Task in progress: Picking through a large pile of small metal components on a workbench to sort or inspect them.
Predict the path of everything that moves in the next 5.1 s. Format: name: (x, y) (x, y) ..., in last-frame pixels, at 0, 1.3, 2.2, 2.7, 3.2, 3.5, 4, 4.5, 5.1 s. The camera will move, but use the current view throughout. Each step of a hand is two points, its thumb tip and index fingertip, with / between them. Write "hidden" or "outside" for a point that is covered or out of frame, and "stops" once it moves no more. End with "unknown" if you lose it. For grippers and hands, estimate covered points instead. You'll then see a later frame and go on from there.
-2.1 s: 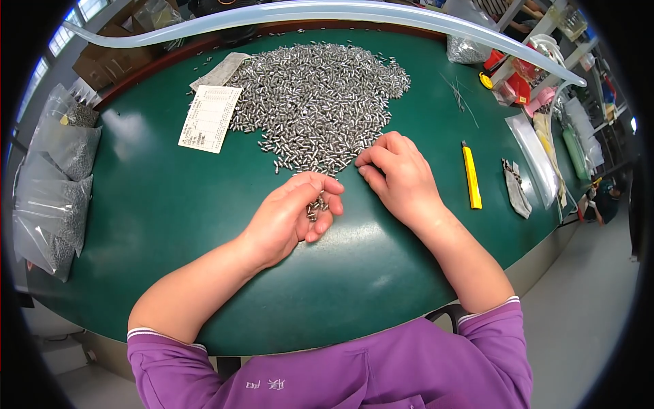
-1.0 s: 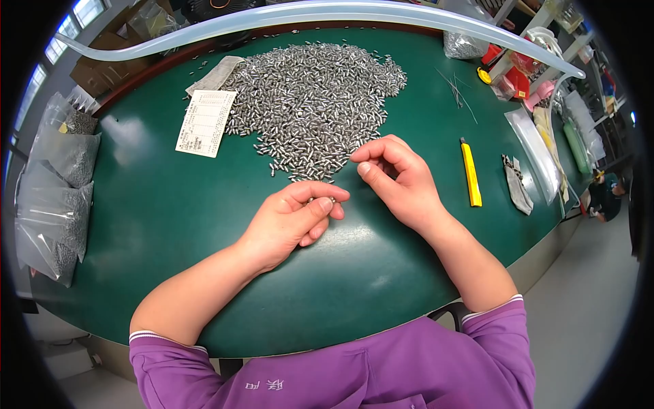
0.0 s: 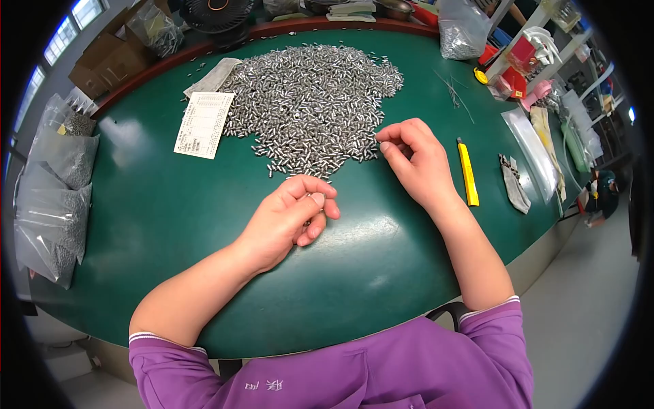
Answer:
handful of small metal components: (310, 218) (311, 201) (311, 221) (310, 200) (313, 214) (313, 214) (308, 210) (307, 211) (314, 212)
right hand: (385, 146)/(382, 140) (341, 197)/(336, 189) (340, 195)/(341, 186) (337, 203)/(331, 189) (373, 156)/(367, 145) (392, 150)/(392, 144) (358, 184)/(361, 174) (350, 184)/(349, 174) (373, 162)/(373, 155)

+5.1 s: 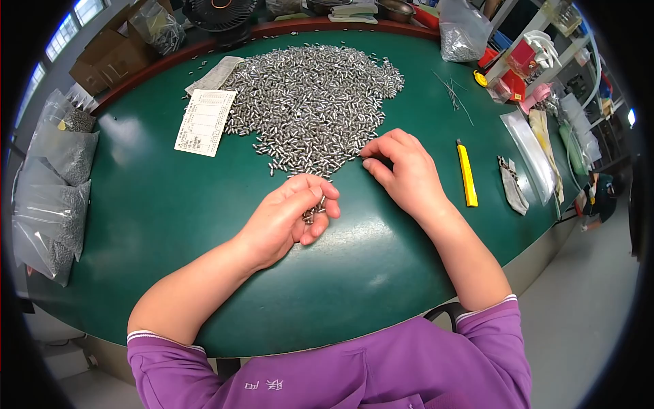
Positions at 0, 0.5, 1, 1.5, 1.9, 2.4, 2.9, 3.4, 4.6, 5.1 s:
yellow utility knife: (467, 174) (467, 174) (467, 174) (467, 174) (467, 174) (467, 174) (467, 174) (465, 167) (411, 297) (399, 293)
handful of small metal components: (314, 211) (306, 208) (309, 199) (306, 200) (306, 200) (306, 197) (301, 202) (298, 204) (338, 261) (346, 272)
left hand: (318, 186)/(332, 194) (327, 196)/(330, 197) (331, 197)/(335, 191) (326, 191)/(332, 193) (324, 191)/(334, 194) (324, 191)/(333, 195) (318, 187)/(327, 192) (320, 191)/(327, 197) (359, 262)/(362, 253) (365, 272)/(361, 268)
right hand: (372, 162)/(373, 155) (370, 171)/(371, 167) (337, 197)/(334, 192) (343, 193)/(338, 186) (345, 194)/(341, 186) (399, 141)/(396, 133) (406, 136)/(406, 125) (453, 179)/(464, 158) (418, 317)/(421, 283) (409, 321)/(409, 288)

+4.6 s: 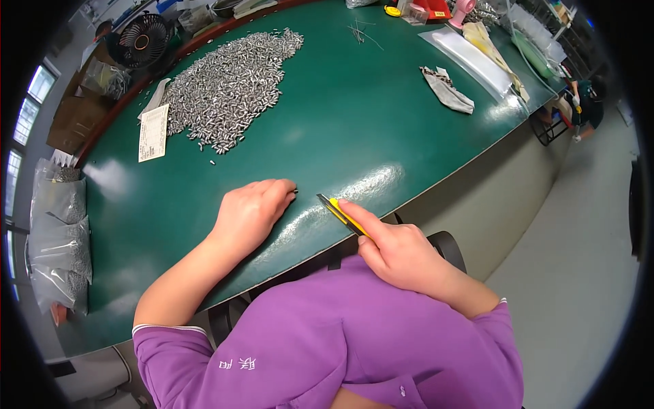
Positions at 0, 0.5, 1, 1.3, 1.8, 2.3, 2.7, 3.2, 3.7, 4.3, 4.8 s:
yellow utility knife: (341, 216) (326, 214) (324, 214) (324, 216) (329, 213) (388, 102) (392, 108) stops
handful of small metal components: (269, 202) (279, 211) (279, 211) (278, 212) (278, 211) (261, 182) (228, 157) (228, 155) (229, 157) (196, 141) (200, 140)
left hand: (290, 199)/(288, 189) (298, 207)/(292, 203) (299, 207)/(291, 205) (299, 208)/(292, 207) (299, 208)/(293, 205) (282, 173)/(282, 173) (241, 138)/(250, 140) (237, 133)/(248, 136) (237, 135)/(250, 140) (183, 124)/(194, 120) (192, 122)/(200, 120)
right hand: (365, 240)/(349, 200) (354, 245)/(334, 207) (353, 250)/(334, 208) (354, 249)/(331, 206) (361, 239)/(341, 197) (388, 135)/(380, 107) (252, 138)/(249, 130) (262, 120)/(249, 111) (257, 138)/(244, 129) (248, 151)/(240, 146) (231, 153)/(228, 147)

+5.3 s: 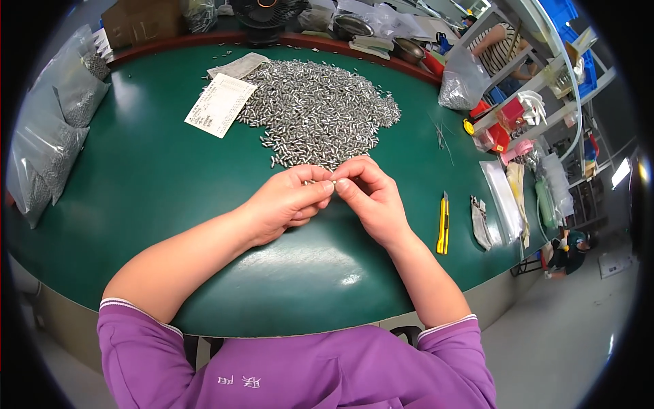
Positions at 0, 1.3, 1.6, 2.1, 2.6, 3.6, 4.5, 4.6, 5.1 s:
handful of small metal components: (309, 185) (285, 193) (284, 193) (291, 197) (304, 194) (303, 192) (306, 189) stops
left hand: (331, 185)/(333, 183) (299, 165)/(306, 172) (299, 164)/(305, 171) (308, 171)/(315, 175) (318, 175)/(323, 178) (312, 173)/(324, 176) (326, 181)/(328, 184) stops
right hand: (337, 182)/(335, 178) (323, 186)/(327, 173) (322, 185)/(329, 173) (329, 185)/(330, 175) (332, 184)/(336, 174) (355, 175)/(355, 170) (338, 181)/(337, 173) (339, 182)/(337, 173) (361, 165)/(360, 159)

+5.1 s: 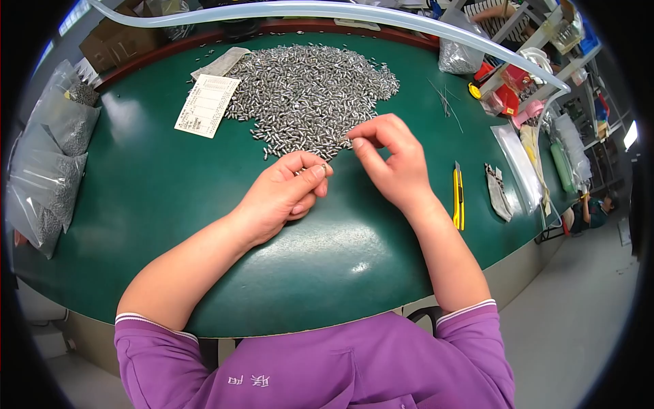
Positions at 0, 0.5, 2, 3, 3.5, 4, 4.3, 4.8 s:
handful of small metal components: (301, 178) (300, 190) (304, 186) (304, 192) (304, 185) (304, 177) (304, 191) (305, 187)
left hand: (321, 166)/(326, 171) (313, 162)/(323, 165) (310, 157)/(328, 170) (320, 171)/(328, 173) (309, 159)/(324, 173) (324, 174)/(326, 172) (319, 169)/(326, 173) (312, 163)/(326, 172)
right hand: (357, 144)/(355, 138) (357, 156)/(357, 149) (361, 146)/(359, 139) (348, 147)/(340, 139) (366, 149)/(364, 142) (333, 171)/(333, 163) (346, 151)/(342, 144) (370, 148)/(370, 142)

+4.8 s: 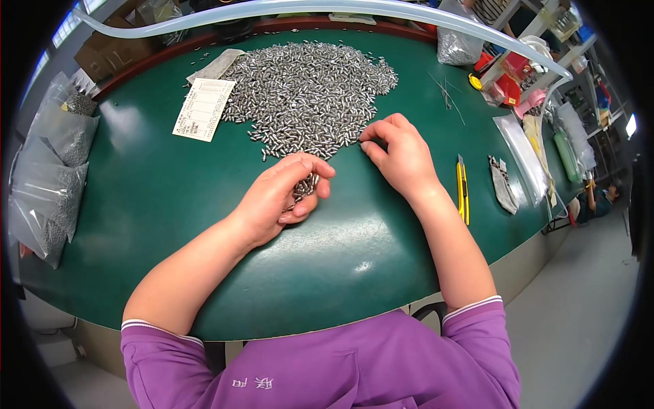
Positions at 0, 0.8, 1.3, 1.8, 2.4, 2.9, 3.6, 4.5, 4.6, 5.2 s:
handful of small metal components: (305, 187) (303, 178) (307, 189) (313, 186) (313, 182) (295, 184) (158, 355) (215, 323) (214, 325) (211, 327)
left hand: (311, 163)/(325, 172) (323, 171)/(328, 173) (318, 169)/(331, 174) (321, 163)/(329, 171) (324, 158)/(330, 166) (305, 165)/(313, 168) (144, 344)/(148, 339) (207, 313)/(213, 312) (207, 314)/(213, 313) (202, 316)/(208, 316)
right hand: (370, 145)/(370, 138) (338, 159)/(333, 151) (345, 154)/(339, 146) (339, 172)/(333, 161) (338, 167)/(336, 158) (337, 168)/(341, 162) (283, 172)/(269, 173) (44, 261)/(32, 266) (39, 253)/(27, 257) (34, 250)/(34, 247)

